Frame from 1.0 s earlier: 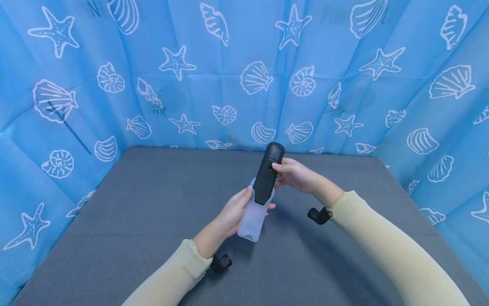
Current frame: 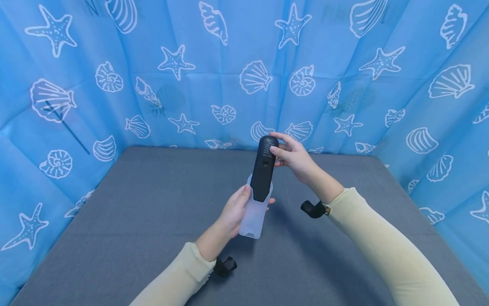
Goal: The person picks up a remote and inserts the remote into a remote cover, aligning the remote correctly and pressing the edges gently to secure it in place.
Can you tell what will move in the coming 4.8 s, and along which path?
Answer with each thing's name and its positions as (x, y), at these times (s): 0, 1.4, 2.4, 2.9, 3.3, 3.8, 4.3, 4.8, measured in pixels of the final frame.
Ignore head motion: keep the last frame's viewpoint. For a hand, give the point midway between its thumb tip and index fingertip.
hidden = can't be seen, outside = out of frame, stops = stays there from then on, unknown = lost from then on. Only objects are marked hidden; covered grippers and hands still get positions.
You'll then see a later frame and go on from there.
black remote control: (264, 170) (258, 170) (256, 170) (257, 171) (257, 171) (255, 174) (253, 176) (254, 178)
left hand: (262, 182) (253, 183) (247, 181) (252, 184) (252, 184) (249, 183) (248, 182) (251, 178)
right hand: (275, 141) (270, 147) (268, 153) (263, 166) (264, 164) (261, 166) (260, 169) (260, 171)

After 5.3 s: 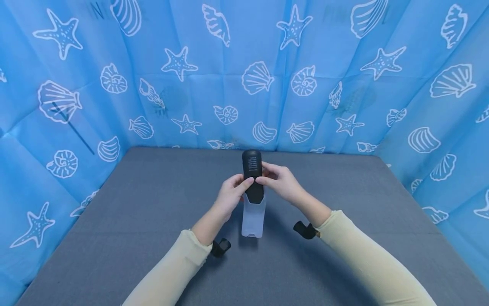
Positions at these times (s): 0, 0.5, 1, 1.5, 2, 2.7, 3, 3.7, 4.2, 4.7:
translucent silicone remote cover: (254, 215) (253, 210) (258, 213) (256, 214) (256, 215) (264, 215) (266, 213) (259, 214) (258, 212) (252, 211)
right hand: (262, 170) (269, 188) (269, 188) (267, 187) (262, 182) (264, 178) (262, 178) (263, 181) (265, 179) (266, 191)

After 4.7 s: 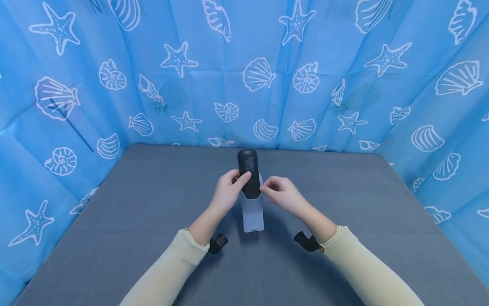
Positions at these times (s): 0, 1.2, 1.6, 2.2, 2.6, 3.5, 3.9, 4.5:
black remote control: (249, 177) (248, 180) (252, 184) (253, 182) (252, 183) (248, 181) (248, 182) (247, 187)
translucent silicone remote cover: (252, 210) (258, 213) (259, 215) (263, 214) (263, 213) (257, 209) (255, 210) (255, 215)
right hand: (266, 190) (262, 183) (262, 182) (263, 173) (263, 176) (266, 190) (267, 193) (263, 191)

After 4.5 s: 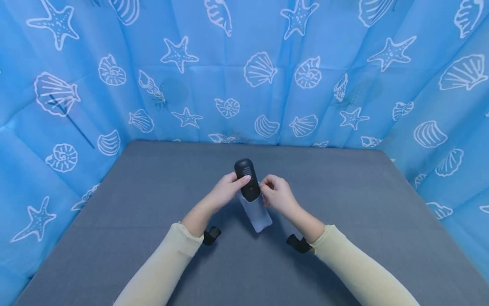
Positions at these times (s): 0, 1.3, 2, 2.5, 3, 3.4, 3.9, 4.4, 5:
left hand: (253, 177) (249, 174) (253, 182) (252, 182) (245, 177) (245, 179) (244, 171) stops
right hand: (265, 188) (258, 170) (259, 173) (258, 177) (262, 188) (262, 191) (264, 194) (261, 192) (259, 186)

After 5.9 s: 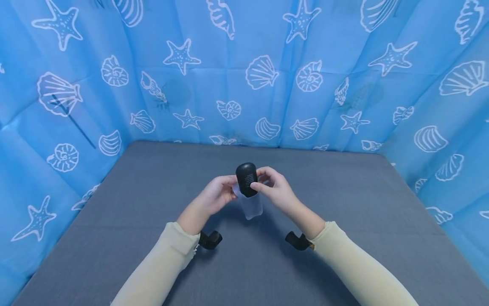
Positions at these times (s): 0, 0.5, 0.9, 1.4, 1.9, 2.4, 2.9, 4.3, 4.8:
black remote control: (248, 183) (251, 180) (249, 182) (247, 187) (244, 190) (245, 191) (247, 188) (258, 187) (254, 184)
translucent silicone remote cover: (251, 204) (256, 202) (256, 205) (260, 208) (262, 208) (260, 204) hidden (259, 210) (249, 204)
left hand: (247, 179) (246, 182) (246, 195) (250, 198) (250, 199) (249, 200) (250, 196) (253, 180) (249, 178)
right hand: (257, 180) (259, 176) (258, 178) (255, 183) (254, 188) (255, 191) (257, 188) (262, 171) (263, 172)

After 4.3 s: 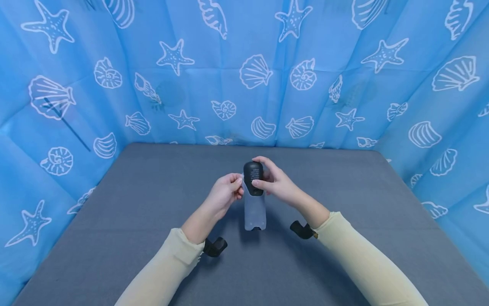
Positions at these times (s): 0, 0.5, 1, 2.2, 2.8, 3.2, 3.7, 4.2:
black remote control: (254, 186) (250, 183) (245, 182) (245, 187) (244, 189) (245, 191) (242, 196) (240, 193)
translucent silicone remote cover: (254, 209) (245, 204) (245, 201) (248, 209) (243, 209) (248, 211) (240, 215) (235, 211)
right hand: (257, 170) (258, 171) (254, 171) (257, 177) (258, 184) (257, 181) (258, 182) (258, 170)

